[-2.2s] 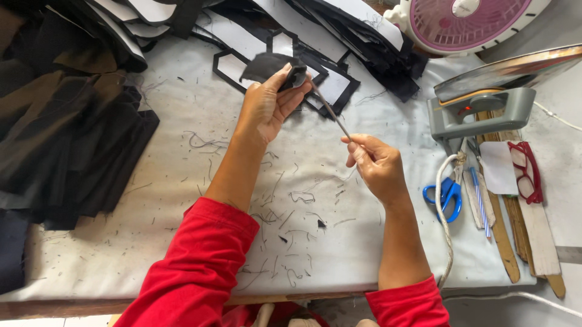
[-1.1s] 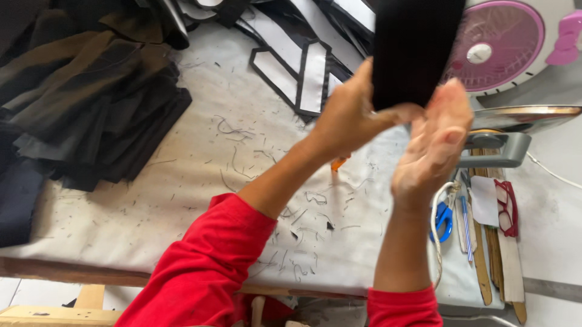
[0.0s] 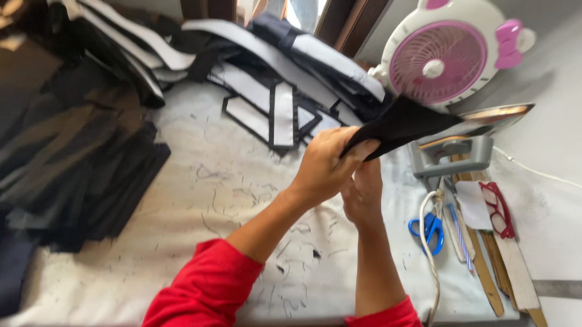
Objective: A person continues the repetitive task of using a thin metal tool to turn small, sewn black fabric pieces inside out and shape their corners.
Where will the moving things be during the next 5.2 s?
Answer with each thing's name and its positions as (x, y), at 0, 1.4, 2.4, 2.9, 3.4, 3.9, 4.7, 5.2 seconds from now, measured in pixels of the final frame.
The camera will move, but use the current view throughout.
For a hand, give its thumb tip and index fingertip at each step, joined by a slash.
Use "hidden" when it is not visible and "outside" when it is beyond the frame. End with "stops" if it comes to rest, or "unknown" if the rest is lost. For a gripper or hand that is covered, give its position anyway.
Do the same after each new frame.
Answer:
black sewn fabric tab: (400, 125) (376, 158) (387, 167) (357, 145) (283, 138) (288, 131) (313, 147) (318, 146)
thin metal tool with orange handle: hidden hidden hidden hidden (314, 202) (318, 187) (336, 198) (344, 196)
left hand: (373, 152)/(372, 144) (371, 170)/(372, 161) (398, 178)/(400, 165) (367, 151)/(371, 149) (285, 124)/(297, 130) (279, 119)/(285, 119) (316, 141)/(315, 145) (308, 136)/(316, 146)
right hand: (372, 179)/(388, 149) (399, 194)/(401, 158) (331, 170)/(337, 163) (323, 191)/(327, 185) (324, 210)/(321, 219) (320, 205)/(313, 193) (334, 191)/(328, 192) (345, 190)/(341, 192)

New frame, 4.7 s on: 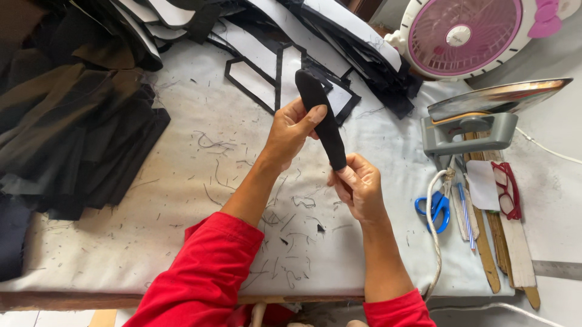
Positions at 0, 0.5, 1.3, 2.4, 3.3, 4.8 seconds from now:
black sewn fabric tab: (322, 120) (327, 119) (319, 126) (318, 127) (316, 129) (289, 110)
thin metal tool with orange handle: (343, 175) (351, 173) (345, 173) (349, 178) (346, 178) (358, 168)
left hand: (326, 113)/(325, 117) (318, 107)/(326, 119) (320, 108)/(326, 116) (297, 103)/(321, 94) (298, 101)/(323, 102) (268, 89)/(283, 73)
right hand: (341, 168)/(335, 169) (352, 167)/(348, 168) (350, 168)/(348, 178) (348, 172)/(340, 171) (346, 171)/(340, 173) (369, 181)/(365, 185)

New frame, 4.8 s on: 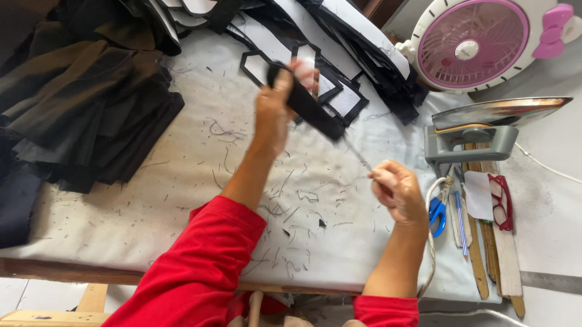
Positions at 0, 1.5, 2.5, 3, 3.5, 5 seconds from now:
black sewn fabric tab: (306, 103) (335, 115) (349, 119) (343, 113) (329, 104) (334, 112)
thin metal tool with orange handle: (366, 165) (376, 143) stops
left hand: (290, 80)/(304, 67) (342, 116)/(350, 118) (363, 129)/(366, 126) (351, 120)/(357, 120) (330, 108)/(336, 122) (338, 122)/(338, 142)
right hand: (375, 178)/(372, 182) (369, 157)/(367, 162) (392, 154)/(382, 153) (360, 165)/(351, 169) (358, 173)/(348, 176) (383, 162)/(377, 169)

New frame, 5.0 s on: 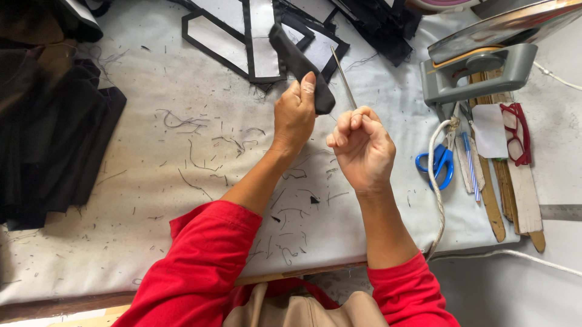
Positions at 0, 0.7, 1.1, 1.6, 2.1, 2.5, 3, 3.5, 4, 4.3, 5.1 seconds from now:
black sewn fabric tab: (303, 69) (305, 72) (292, 85) (196, 37) outside hidden hidden hidden hidden hidden hidden
thin metal tool with orange handle: (351, 100) (352, 99) (358, 110) (343, 90) (343, 88) (347, 87) (347, 83) (349, 80) (351, 77) (361, 97) (350, 64)
black fabric tab with white interfacing: (262, 38) (262, 38) (262, 38) (262, 38) (262, 38) (262, 38) (272, 28) (335, 84) (325, 121) (344, 71) (372, 84)
left hand: (307, 81)/(313, 105) (310, 78)/(322, 99) (284, 57)/(275, 49) (146, 43)/(131, 10) outside (278, 82)/(249, 65) (308, 69)/(294, 73) (323, 71)/(306, 58) (348, 100)/(345, 98) (335, 51)/(330, 48) (363, 89)/(367, 79)
right hand: (364, 122)/(358, 131) (358, 130)/(358, 142) (342, 147)/(347, 162) (368, 105)/(353, 104) (356, 105)/(347, 110) (344, 106)/(340, 110) (348, 86)/(338, 99) (353, 100)/(352, 104) (377, 94)/(359, 96) (377, 95)/(378, 103) (371, 92)/(371, 92)

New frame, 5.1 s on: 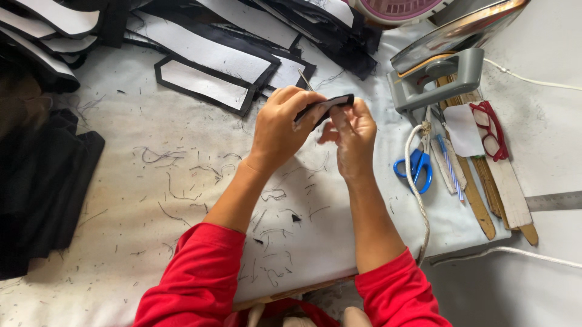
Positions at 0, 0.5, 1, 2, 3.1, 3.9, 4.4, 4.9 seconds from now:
black fabric tab with white interfacing: (326, 106) (337, 100) (322, 110) (303, 95) (304, 103) stops
left hand: (325, 110)/(326, 101) (343, 138)/(342, 93) (299, 95)/(315, 93) (322, 109)/(330, 126) (314, 109)/(319, 116) (315, 119)/(319, 119) (319, 127)/(322, 123) (317, 123)/(319, 117)
right hand: (334, 111)/(335, 111) (361, 109)/(355, 101) (329, 114)/(331, 113) (324, 115)/(327, 116) (326, 122)/(322, 125) (320, 122)/(319, 123) (322, 127)/(319, 130) (326, 125)/(322, 130)

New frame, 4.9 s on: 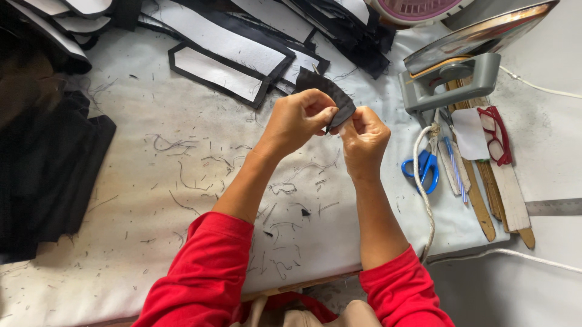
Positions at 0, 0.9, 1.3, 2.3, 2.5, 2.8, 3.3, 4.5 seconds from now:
thin metal tool with orange handle: hidden (332, 85) (332, 87) (333, 93) (334, 96) (336, 101) (305, 111) hidden
black fabric tab with white interfacing: (326, 95) (327, 101) (325, 92) (304, 106) (334, 75) (282, 70) (221, 50) (402, 124)
left hand: (334, 118)/(335, 112) (343, 122)/(338, 125) (338, 117)/(335, 117) (343, 122)/(339, 124) (344, 125)/(329, 137) (299, 80)/(304, 90) (241, 53)/(253, 67) (359, 110)/(360, 102)
right hand: (342, 120)/(338, 125) (344, 117)/(347, 126) (343, 117)/(345, 120) (347, 120)/(348, 116) (362, 109)/(365, 108) (341, 115)/(351, 104) (323, 135)/(315, 130) (366, 111)/(377, 62)

